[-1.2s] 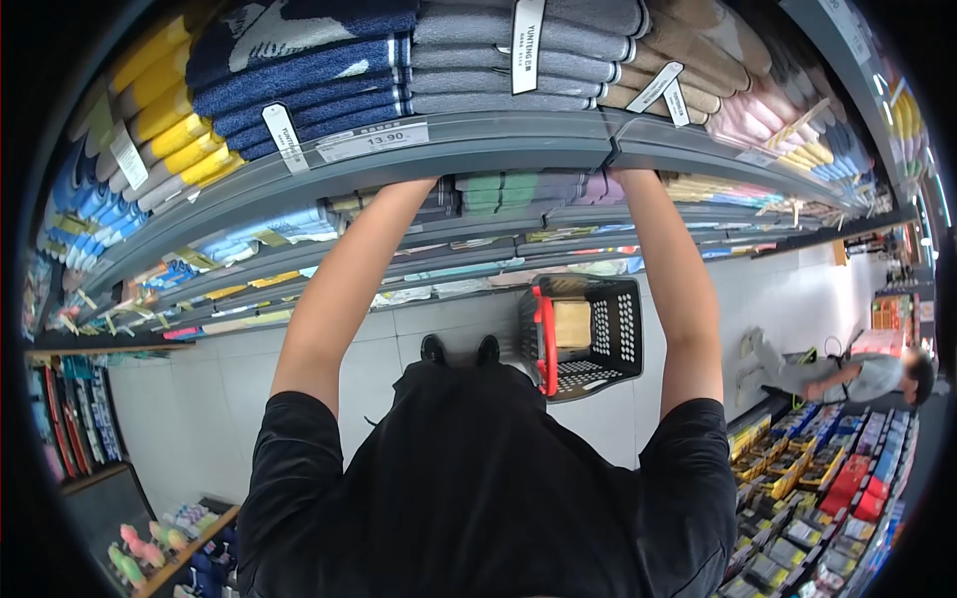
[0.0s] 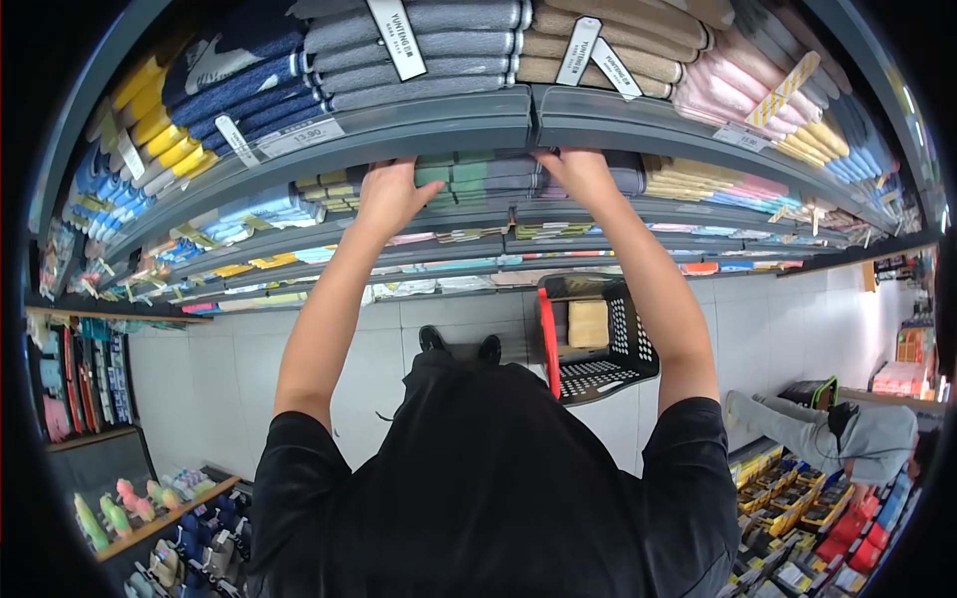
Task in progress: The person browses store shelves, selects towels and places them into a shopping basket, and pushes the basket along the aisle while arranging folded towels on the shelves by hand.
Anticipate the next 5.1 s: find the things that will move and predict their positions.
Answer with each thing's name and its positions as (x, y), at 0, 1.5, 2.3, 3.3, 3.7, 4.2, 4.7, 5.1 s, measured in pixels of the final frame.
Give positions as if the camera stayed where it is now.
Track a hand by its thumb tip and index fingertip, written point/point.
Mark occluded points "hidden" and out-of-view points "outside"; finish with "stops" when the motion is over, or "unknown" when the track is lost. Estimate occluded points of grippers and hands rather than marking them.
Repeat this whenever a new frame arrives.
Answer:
left hand: (439, 183)/(416, 144) (424, 162)/(404, 162) (393, 130)/(406, 144) (426, 146)/(412, 129) (438, 187)/(383, 138) (436, 181)/(399, 135) (430, 189)/(407, 147) (426, 193)/(400, 151)
right hand: (532, 157)/(541, 133) (534, 165)/(548, 144) (553, 108)/(547, 104) (540, 109)/(543, 97) (530, 149)/(548, 126) (533, 155)/(535, 138) (520, 194)/(528, 143) (531, 169)/(534, 133)

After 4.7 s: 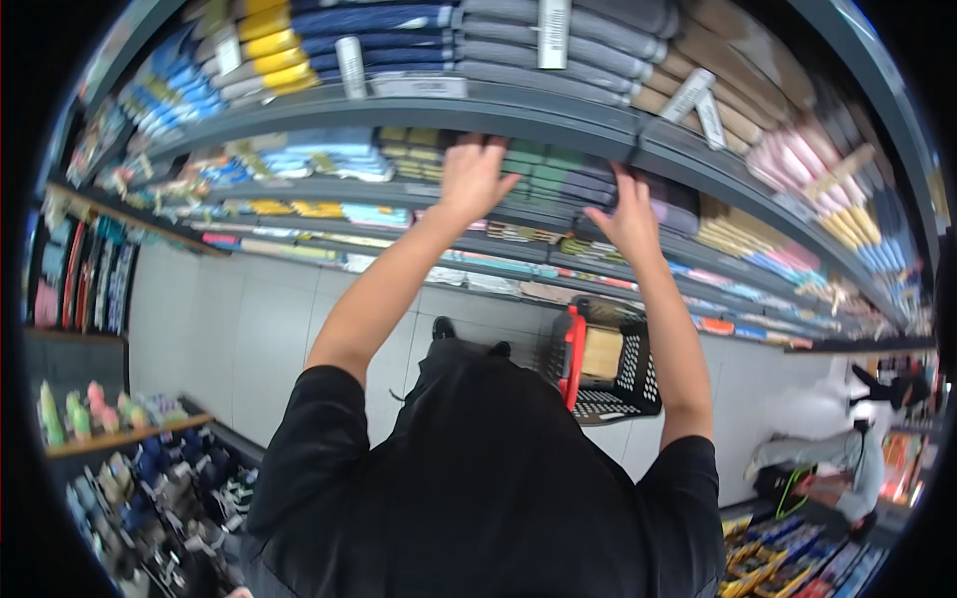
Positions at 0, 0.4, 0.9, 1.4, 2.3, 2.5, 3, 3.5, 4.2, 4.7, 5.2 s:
left hand: (516, 177)/(507, 132) (511, 180)/(500, 133) (402, 160)/(375, 140) (390, 144)/(390, 125) (379, 193)/(375, 167) (393, 192)/(396, 172) (387, 168)/(389, 154) (388, 162)/(385, 160) (385, 171)/(387, 158) (383, 173)/(381, 163) (390, 174)/(395, 148)
right hand: (596, 205)/(616, 161) (608, 186)/(619, 155) (522, 211)/(514, 179) (438, 139)/(446, 112) (445, 150)/(450, 127) (444, 148)/(444, 125) (434, 169)/(432, 147) (419, 96)/(434, 74) (416, 158)/(411, 130) (434, 169)/(424, 128) (441, 161)/(429, 134)

